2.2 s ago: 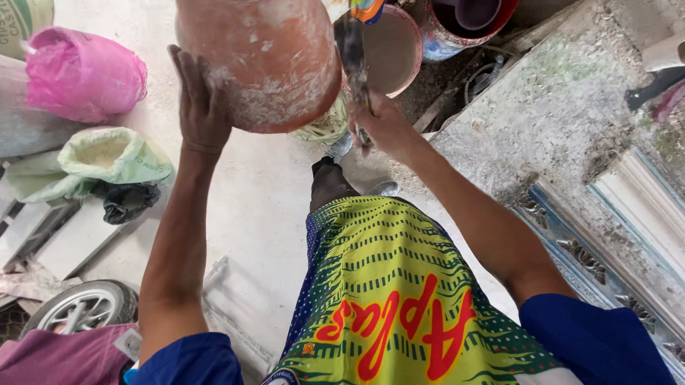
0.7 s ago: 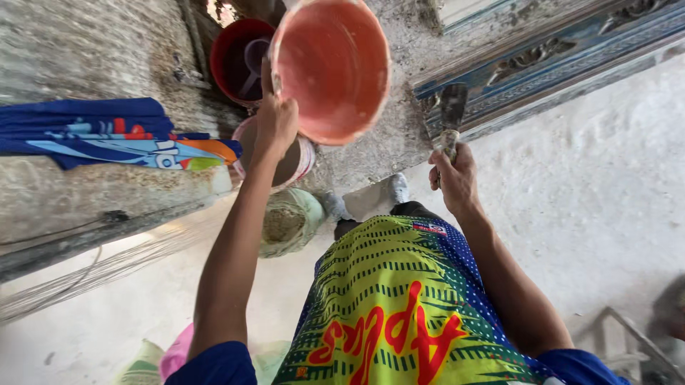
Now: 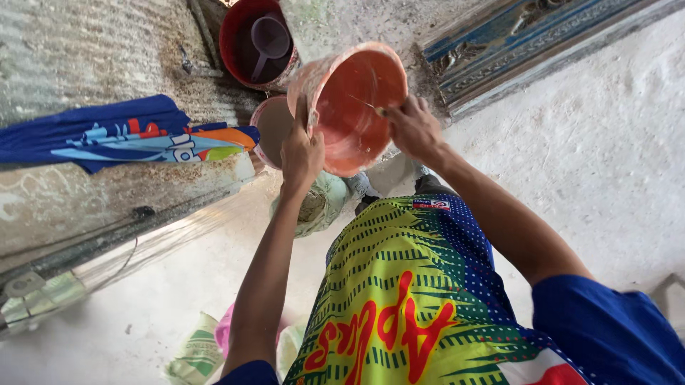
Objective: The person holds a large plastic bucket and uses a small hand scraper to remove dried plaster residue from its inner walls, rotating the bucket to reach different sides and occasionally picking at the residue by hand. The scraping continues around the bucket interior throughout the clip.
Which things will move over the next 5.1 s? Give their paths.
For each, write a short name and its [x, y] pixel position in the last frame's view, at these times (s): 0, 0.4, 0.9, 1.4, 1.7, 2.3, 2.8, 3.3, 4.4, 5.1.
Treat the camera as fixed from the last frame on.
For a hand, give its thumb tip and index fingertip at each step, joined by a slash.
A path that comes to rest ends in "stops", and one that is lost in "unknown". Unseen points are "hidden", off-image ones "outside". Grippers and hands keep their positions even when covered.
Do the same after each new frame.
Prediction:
orange plastic bucket: [348, 108] [355, 110] [352, 113] [348, 103] [352, 110] [353, 108] [349, 109] [355, 113] [245, 80] [345, 109]
small metal hand scraper: [375, 108] [343, 122] [340, 128] [318, 129] [327, 89] [335, 123] [338, 127] [346, 96] [356, 146] [420, 100]
left hand: [315, 132]/[298, 89] [321, 147]/[304, 107] [310, 145]/[296, 116] [303, 136]/[288, 100] [306, 137]/[294, 111] [304, 136]/[288, 96] [300, 135]/[290, 114] [316, 136]/[306, 108] [252, 135]/[211, 100] [330, 148]/[304, 111]
right hand: [393, 121]/[382, 112] [356, 143]/[353, 127] [355, 134]/[350, 125] [331, 133]/[333, 129] [346, 113]/[330, 96] [341, 133]/[338, 127] [345, 132]/[339, 119] [360, 109]/[350, 106] [385, 161]/[375, 144] [417, 127]/[418, 118]

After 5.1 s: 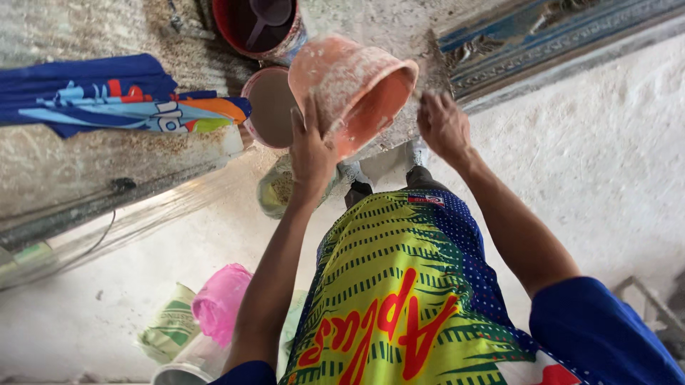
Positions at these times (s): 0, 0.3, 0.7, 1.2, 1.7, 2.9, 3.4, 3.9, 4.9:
orange plastic bucket: [349, 94] [349, 94] [336, 100] [334, 102] [335, 99] [312, 84] [296, 93] [319, 100] [318, 91]
small metal hand scraper: [425, 91] [354, 159] [345, 158] [393, 119] [369, 143] [352, 146] [394, 90] [375, 98] [342, 137]
left hand: [329, 133]/[306, 92] [334, 142]/[300, 115] [338, 151]/[297, 136] [347, 149]/[306, 135] [351, 150]/[304, 141] [314, 147]/[316, 139] [300, 147]/[313, 144] [318, 150]/[271, 125] [321, 145]/[273, 117]
right hand: [419, 119]/[421, 110] [376, 163]/[372, 166] [391, 149]/[391, 147] [407, 139]/[409, 127] [391, 159]/[389, 158] [376, 160]/[383, 167] [403, 119]/[405, 126] [389, 116]/[388, 107] [372, 122]/[373, 113]

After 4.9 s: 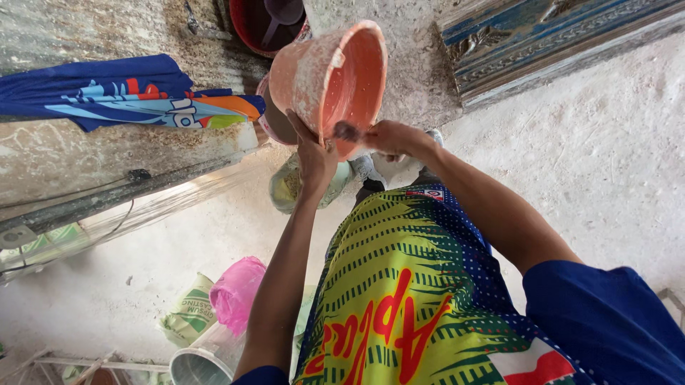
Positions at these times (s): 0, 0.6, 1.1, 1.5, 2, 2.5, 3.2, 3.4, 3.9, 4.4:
orange plastic bucket: [327, 88] [327, 86] [340, 95] [341, 88] [346, 72] [346, 73] [332, 65] [316, 73] [320, 95] [344, 100]
small metal hand scraper: [353, 134] [367, 100] [346, 136] [344, 121] [404, 71] [367, 132] [367, 137] [400, 85] [394, 74] [391, 73]
left hand: [330, 142]/[283, 113] [329, 143]/[284, 110] [326, 118]/[309, 72] [332, 127]/[310, 87] [329, 119]/[314, 67] [332, 111]/[302, 64] [318, 128]/[314, 125] [306, 133]/[312, 125] [306, 152]/[316, 146] [345, 126]/[300, 98]
right hand: [384, 119]/[386, 110] [381, 120]/[374, 105] [364, 132]/[358, 132] [371, 134]/[369, 122] [412, 100]/[423, 90] [394, 151]/[388, 141] [395, 145]/[392, 134] [415, 120]/[414, 114] [432, 100]/[441, 111] [408, 101]/[409, 91]

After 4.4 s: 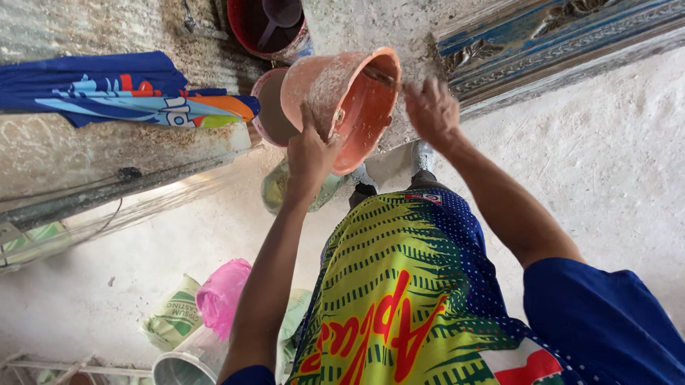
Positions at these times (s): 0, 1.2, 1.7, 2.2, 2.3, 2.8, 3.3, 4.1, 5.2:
orange plastic bucket: [341, 105] [344, 87] [347, 89] [334, 81] [310, 71] [242, 154] [263, 165] [206, 198] [323, 29]
small metal hand scraper: [387, 80] [346, 112] [352, 90] [316, 121] [318, 122] [349, 121] [353, 114] [213, 58] [473, 83]
left hand: [342, 130]/[298, 101] [331, 138]/[298, 96] [322, 126]/[302, 74] [297, 128]/[275, 84] [286, 120]/[291, 120] [260, 185]/[247, 178] [288, 203]/[279, 193] [236, 235]/[216, 242] [322, 91]/[307, 93]
right hand: [403, 108]/[404, 99] [357, 119]/[343, 108] [355, 100]/[343, 71] [318, 127]/[325, 140] [326, 127]/[327, 140] [386, 149]/[367, 117] [387, 100]/[405, 96] [275, 58]/[280, 58] [486, 91]/[489, 102]

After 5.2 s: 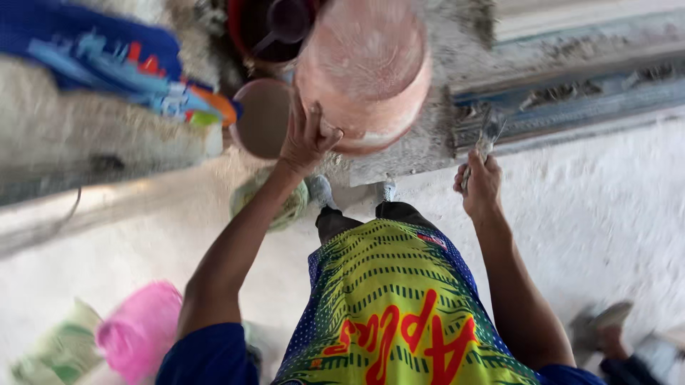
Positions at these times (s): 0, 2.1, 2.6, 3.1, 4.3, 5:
orange plastic bucket: [362, 73] [347, 99] [355, 83] [373, 58] [377, 148] [380, 156]
small metal hand scraper: [484, 144] outside outside outside hidden hidden
wide paintbrush with red-tipped yellow handle: hidden hidden hidden outside [361, 151] [387, 166]
left hand: [338, 123]/[342, 125] [354, 153]/[355, 148] [363, 132]/[361, 127] [366, 103]/[356, 101] [333, 142]/[323, 130] [357, 198]/[339, 157]

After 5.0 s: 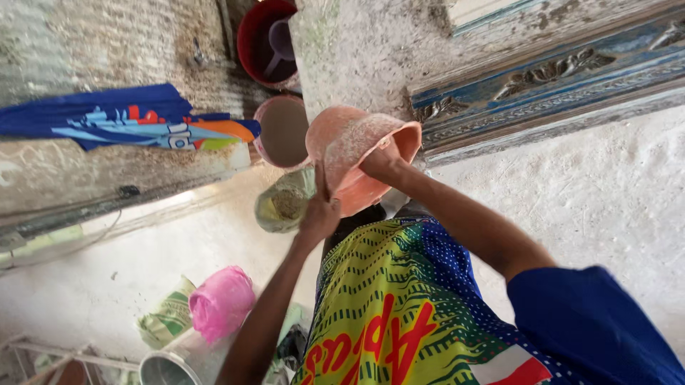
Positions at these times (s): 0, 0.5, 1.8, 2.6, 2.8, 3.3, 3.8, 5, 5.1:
orange plastic bucket: [359, 155] [356, 165] [345, 158] [347, 143] [337, 159] [339, 162] [349, 150] [346, 151] [346, 159]
wide paintbrush with red-tipped yellow handle: [377, 163] [398, 171] [377, 142] [391, 149] [351, 186] [375, 145] [382, 171] [379, 174] [380, 182]
left hand: [336, 198]/[314, 160] [339, 211]/[309, 185] [338, 202]/[308, 189] [336, 194]/[310, 175] [329, 196]/[293, 175] [335, 203]/[306, 190] [326, 187]/[303, 171] [345, 198]/[316, 189] [340, 199]/[313, 187]
right hand: [340, 158]/[335, 144] [381, 167]/[380, 160] [370, 153]/[372, 148] [384, 163]/[385, 159] [356, 188]/[351, 183] [367, 159]/[371, 153] [386, 169]/[386, 166] [374, 158]/[371, 157] [376, 170]/[375, 171]

